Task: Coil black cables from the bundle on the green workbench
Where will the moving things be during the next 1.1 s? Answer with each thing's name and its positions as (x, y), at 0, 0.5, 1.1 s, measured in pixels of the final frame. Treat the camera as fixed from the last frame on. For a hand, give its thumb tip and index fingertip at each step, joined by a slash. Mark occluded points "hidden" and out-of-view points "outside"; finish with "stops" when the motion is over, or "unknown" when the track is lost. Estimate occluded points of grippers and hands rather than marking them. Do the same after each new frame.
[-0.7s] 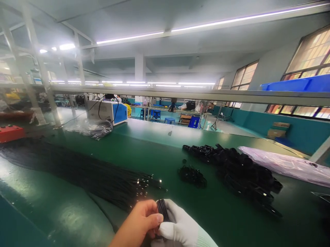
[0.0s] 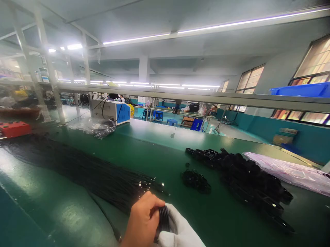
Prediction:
left hand: (153, 211)/(165, 208) (157, 208)/(166, 198) (156, 200)/(163, 192)
right hand: (159, 238)/(154, 206) (171, 224)/(159, 207) (166, 226)/(158, 208)

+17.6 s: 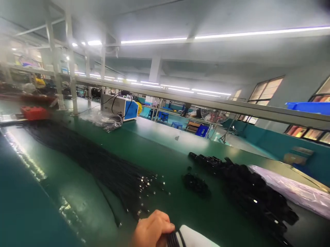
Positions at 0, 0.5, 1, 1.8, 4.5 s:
black cable: (173, 239) (177, 236) (181, 232) (172, 225) hidden

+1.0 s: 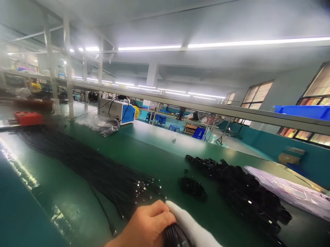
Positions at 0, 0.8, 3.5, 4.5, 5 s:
black cable: (175, 237) (167, 230) hidden (188, 220) (183, 225)
left hand: (164, 223)/(178, 228) (161, 215)/(160, 214) (165, 193)/(167, 194) (180, 223)/(168, 225) unknown
right hand: (187, 227)/(173, 204) (164, 229)/(151, 223) unknown

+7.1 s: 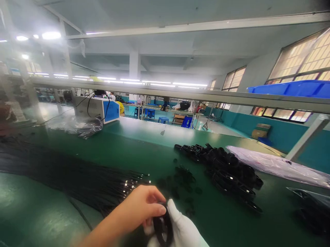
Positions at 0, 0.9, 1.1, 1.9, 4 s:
left hand: (163, 211)/(165, 204) (152, 216)/(154, 217) (147, 215)/(160, 212) (151, 217)/(163, 201) (66, 171)/(63, 169)
right hand: (167, 197)/(148, 220) (159, 241)/(151, 217) (154, 246)/(148, 214) (167, 212)/(146, 222) (122, 194)/(119, 185)

